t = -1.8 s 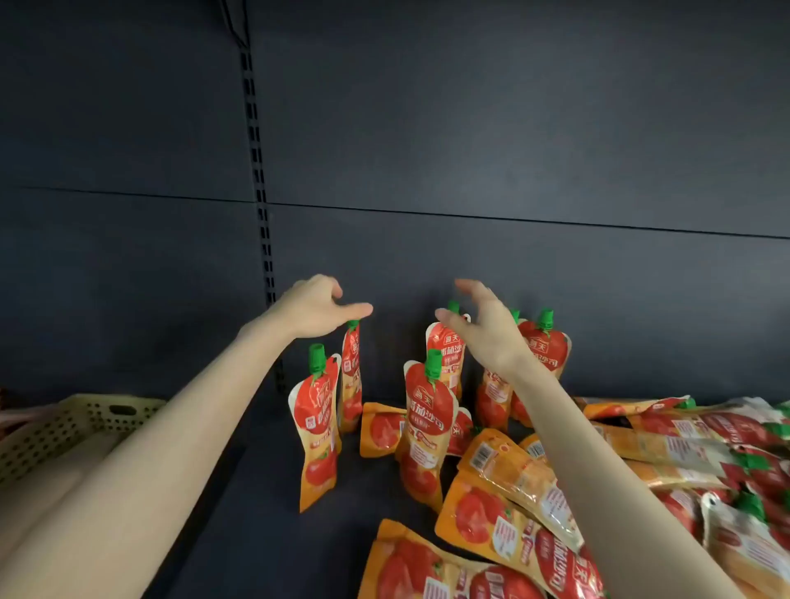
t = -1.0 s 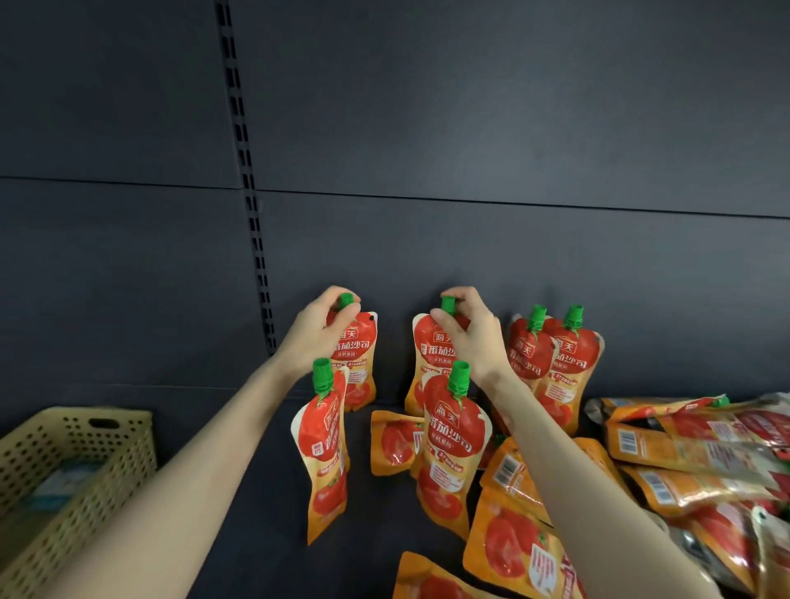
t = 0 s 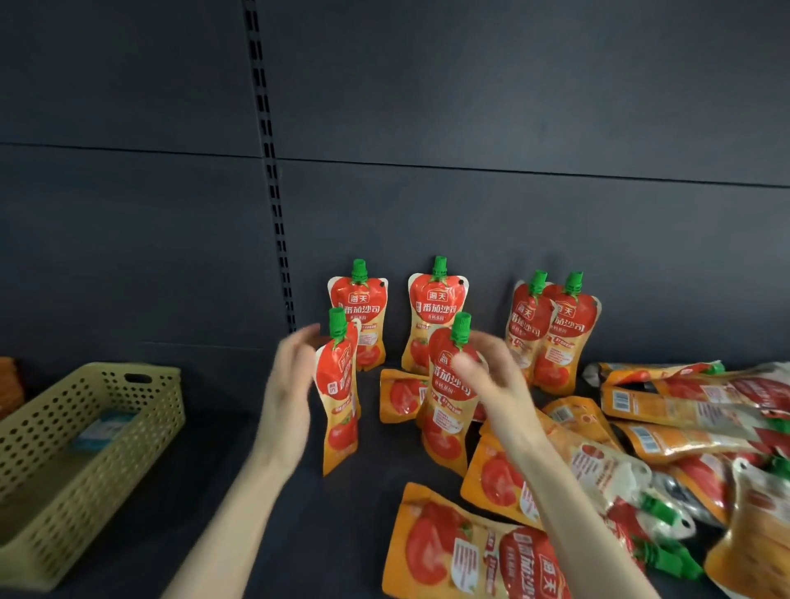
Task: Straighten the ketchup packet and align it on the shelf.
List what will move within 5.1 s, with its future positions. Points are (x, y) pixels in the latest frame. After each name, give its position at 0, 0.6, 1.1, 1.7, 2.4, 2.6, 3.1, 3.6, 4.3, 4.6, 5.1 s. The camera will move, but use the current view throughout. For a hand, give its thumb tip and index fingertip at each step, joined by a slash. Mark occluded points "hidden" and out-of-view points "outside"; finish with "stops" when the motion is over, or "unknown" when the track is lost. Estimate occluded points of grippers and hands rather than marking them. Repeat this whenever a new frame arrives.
red ketchup pouch with green cap: (337, 393) (288, 372) (279, 359) (307, 360) stops
red ketchup pouch with green cap: (449, 395) (374, 380) (350, 318) (341, 336) (354, 352) stops
red ketchup pouch with green cap: (410, 398) (410, 398) (410, 398) (410, 398) (418, 407) (416, 412) (422, 422) (429, 425) (483, 408) (482, 387) (452, 385)
red ketchup pouch with green cap: (475, 553) (475, 553) (475, 553) (475, 553) (475, 553) (467, 562) (397, 526) (382, 518) (359, 475) (387, 418) (371, 404)
left hand: (314, 348)/(327, 325) (290, 370)/(291, 346) (282, 358)/(285, 332) (317, 382)/(310, 353) (441, 505)/(434, 462) (432, 513)/(428, 483) (380, 485)/(377, 457) (387, 514)/(368, 482) (354, 478)/(324, 457) (381, 438)/(350, 426) (374, 422)/(350, 410)
right hand: (450, 352)/(456, 332) (363, 370)/(370, 353) (344, 315)/(351, 303) (348, 355)/(358, 324) (422, 404)/(434, 373) (420, 410)/(425, 380) (420, 423)/(436, 390) (444, 410)/(438, 387) (474, 375)/(473, 338) (460, 333)/(480, 286) (450, 380)/(452, 357)

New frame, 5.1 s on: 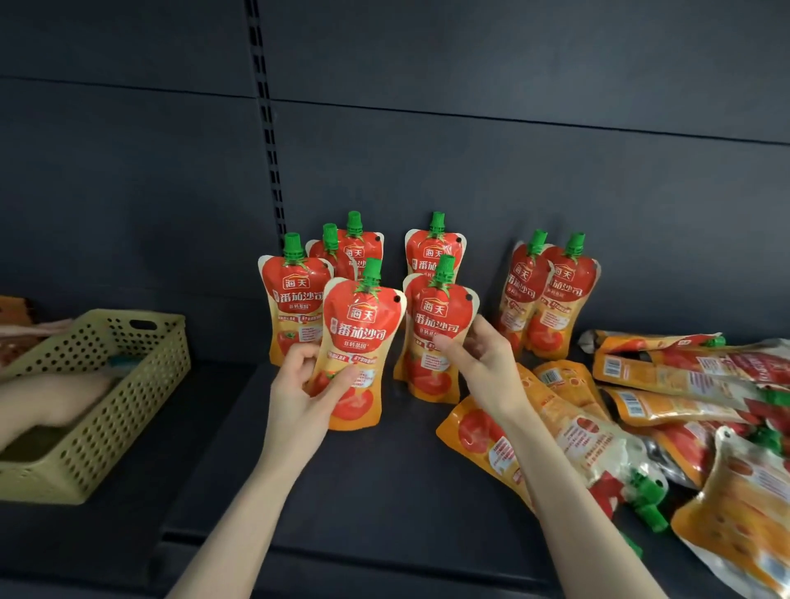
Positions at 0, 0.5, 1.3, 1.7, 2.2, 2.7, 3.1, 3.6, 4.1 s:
red ketchup pouch with green cap: (436, 336) (423, 323) (433, 315) stops
red ketchup pouch with green cap: (357, 352) (344, 331) stops
red ketchup pouch with green cap: (522, 293) (522, 293) (522, 293) (522, 293) (526, 300) (513, 294) (502, 288) (511, 283) (511, 283)
red ketchup pouch with green cap: (494, 451) (494, 451) (494, 451) (494, 451) (494, 451) (494, 451) (494, 451) (494, 451) (679, 547)
left hand: (358, 368)/(336, 357) (350, 365)/(335, 337) (342, 371)/(322, 348) (507, 340)/(498, 321) (535, 286)/(516, 273) (514, 296)/(490, 276) (501, 292)/(477, 269) (529, 343)/(512, 317) (568, 480)/(509, 427)
right hand: (437, 334)/(442, 312) (418, 344)/(437, 317) (459, 340)/(466, 325) (567, 312)/(567, 308) (566, 288)/(574, 284) (555, 299)/(566, 277) (560, 298)/(573, 279) (604, 325)/(606, 310) (598, 455)/(599, 410)

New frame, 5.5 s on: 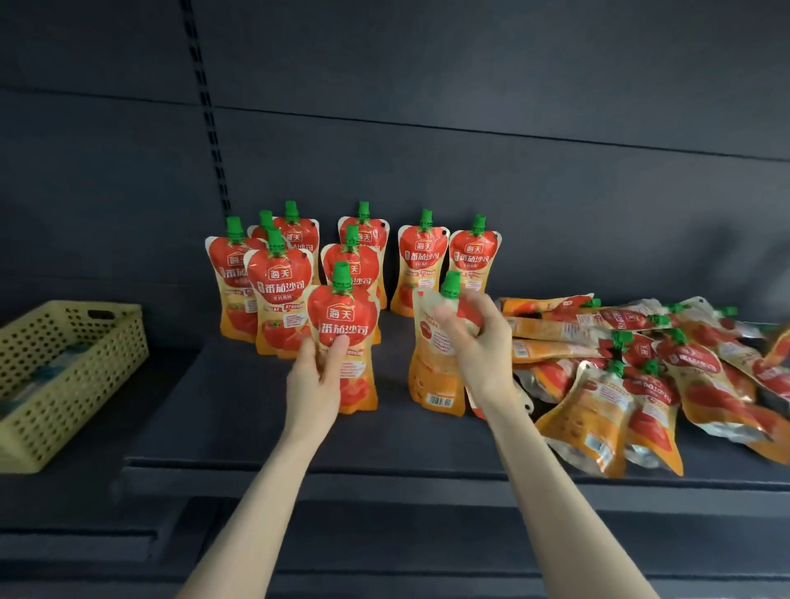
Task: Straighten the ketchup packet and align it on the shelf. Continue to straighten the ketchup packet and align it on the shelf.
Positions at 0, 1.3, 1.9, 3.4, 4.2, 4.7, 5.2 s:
red ketchup pouch with green cap: (344, 343) (329, 333) (324, 323) stops
red ketchup pouch with green cap: (439, 350) (413, 328) (401, 318) (395, 297) stops
red ketchup pouch with green cap: (516, 393) (516, 393) (516, 393) (645, 395) (642, 379) (523, 375) (466, 361)
red ketchup pouch with green cap: (590, 417) (590, 417) (590, 417) (594, 422) (601, 410) (528, 358) (518, 348)
left hand: (343, 335)/(338, 327) (340, 353)/(320, 329) (333, 355)/(309, 329) (523, 421)/(489, 372) (493, 362)/(474, 346) (464, 350)/(456, 332) (475, 379)/(441, 339)
right hand: (436, 308)/(446, 290) (402, 366)/(422, 333) (394, 353)/(410, 329) (585, 400)/(611, 356) (580, 364)/(593, 318) (518, 349)/(522, 333) (496, 361)/(511, 341)

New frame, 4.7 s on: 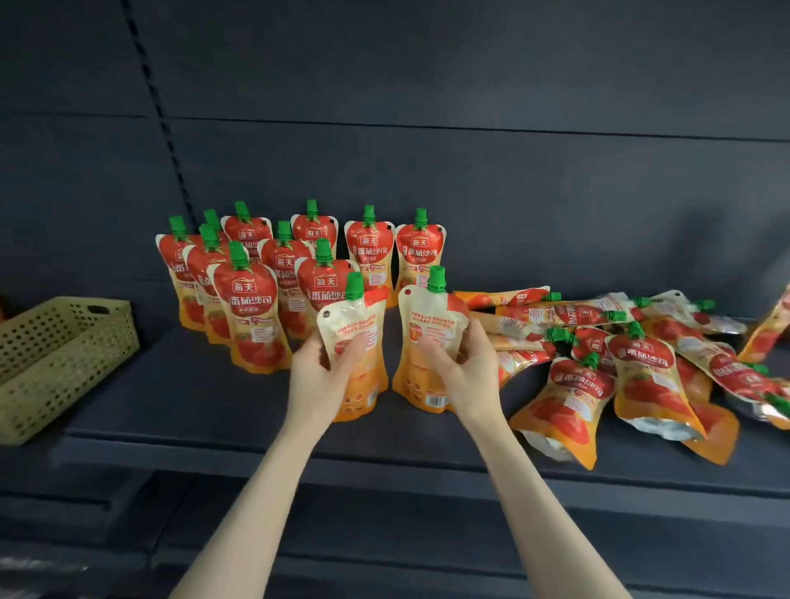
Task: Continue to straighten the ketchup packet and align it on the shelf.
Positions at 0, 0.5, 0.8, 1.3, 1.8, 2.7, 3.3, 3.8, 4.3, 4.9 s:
red ketchup pouch with green cap: (354, 352) (353, 345) (350, 350) (344, 349) (331, 327) (342, 338) stops
red ketchup pouch with green cap: (430, 346) (424, 337) (420, 344) (411, 346) (396, 314) stops
red ketchup pouch with green cap: (504, 296) (504, 296) (504, 296) (504, 296) (504, 296) (504, 296) (504, 296) (509, 298) (517, 269) (499, 263)
red ketchup pouch with green cap: (599, 303) (599, 303) (599, 303) (599, 303) (599, 303) (599, 303) (599, 303) (582, 309) (584, 291) (560, 270)
left hand: (363, 337)/(356, 320) (379, 366)/(360, 329) (354, 362)/(367, 335) (360, 385)/(337, 340) (349, 360)/(314, 329) (368, 371)/(360, 355) (522, 286)/(509, 272) (518, 284)/(507, 283) (518, 265)/(508, 263) (511, 267)/(497, 259)
right hand: (423, 337)/(434, 322) (407, 350)/(424, 331) (429, 338)/(420, 324) (401, 371)/(421, 344) (385, 338)/(412, 321) (460, 339)/(462, 336) (564, 293)/(566, 291) (574, 295)/(589, 289) (593, 278)/(603, 249) (559, 251)/(570, 241)

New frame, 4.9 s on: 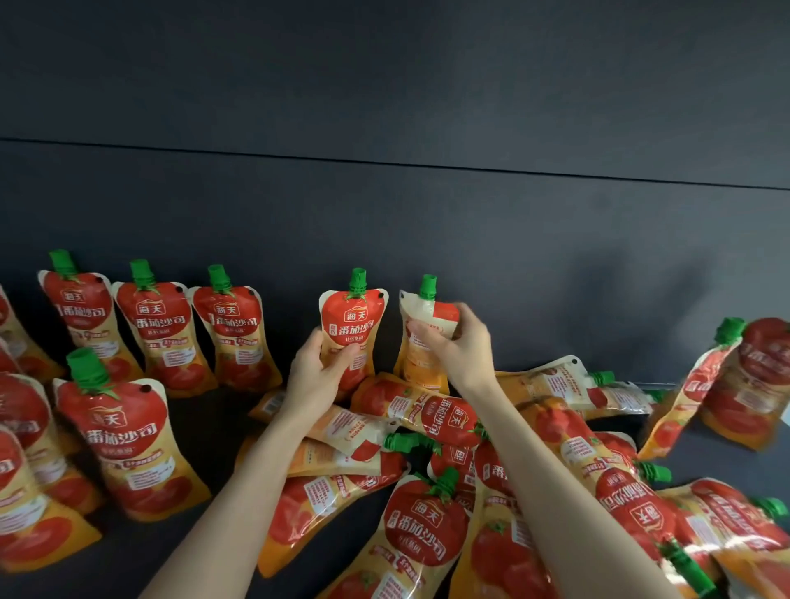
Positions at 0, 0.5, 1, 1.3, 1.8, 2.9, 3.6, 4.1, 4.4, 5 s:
red ketchup pouch with green cap: (349, 331) (350, 334) (351, 338) (351, 339) (342, 335) (332, 322) stops
red ketchup pouch with green cap: (425, 340) (445, 347) (452, 348) (462, 345) (444, 342) (437, 325) stops
red ketchup pouch with green cap: (417, 410) (417, 410) (417, 410) (417, 410) (417, 410) (417, 410) (426, 418) (393, 395) (367, 385) (380, 384)
red ketchup pouch with green cap: (343, 429) (343, 429) (343, 429) (343, 429) (343, 429) (343, 429) (324, 440) (319, 390) (302, 369) (306, 378)
left hand: (357, 341)/(346, 326) (356, 343)/(345, 323) (358, 345)/(346, 325) (359, 345)/(346, 323) (349, 358)/(330, 329) (338, 379)/(317, 353) (357, 450)/(361, 428) (295, 348)/(307, 351) (301, 356)/(296, 341) (306, 384)/(302, 361)
right hand: (413, 321)/(431, 306) (438, 316)/(437, 314) (441, 336)/(448, 308) (421, 336)/(477, 311) (419, 339)/(464, 321) (441, 371)/(463, 353) (435, 433)/(443, 404) (402, 352)/(421, 327) (363, 343)/(391, 322) (371, 334)/(425, 316)

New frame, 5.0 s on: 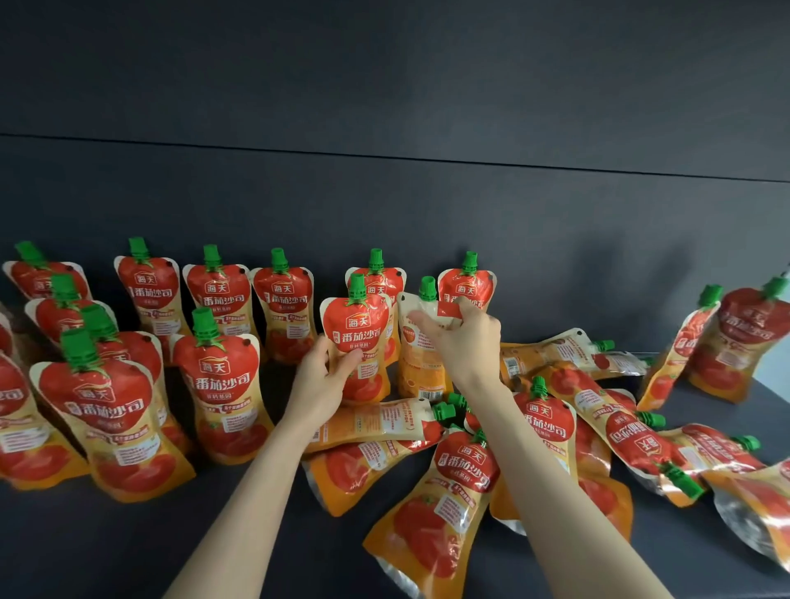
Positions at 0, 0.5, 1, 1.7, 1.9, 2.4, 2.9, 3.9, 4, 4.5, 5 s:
red ketchup pouch with green cap: (358, 343) (357, 345) (355, 342) (360, 340) (360, 341) (361, 342) (358, 340) (364, 375) stops
red ketchup pouch with green cap: (368, 422) (368, 422) (368, 422) (368, 422) (368, 422) (368, 422) (368, 422) (371, 416) (373, 418) (373, 412) (330, 385)
red ketchup pouch with green cap: (438, 509) (438, 509) (438, 509) (438, 509) (438, 509) (438, 509) (438, 509) (422, 512) (418, 512) (419, 497) (427, 463)
left hand: (361, 347)/(353, 330) (359, 348)/(350, 328) (358, 346)/(353, 328) (361, 347)/(356, 330) (359, 347)/(353, 330) (361, 344)/(351, 321) (359, 351)/(345, 324) (379, 435)/(352, 407) (383, 436)/(358, 408) (363, 448)/(353, 428) (292, 404)/(291, 404)
right hand: (417, 302)/(458, 289) (426, 300)/(441, 282) (405, 318)/(419, 296) (405, 330)/(437, 300) (420, 342)/(444, 312) (429, 333)/(442, 319) (420, 338)/(433, 313) (423, 479)/(458, 436) (422, 485)/(451, 442) (415, 488)/(476, 422) (408, 459)/(454, 370)

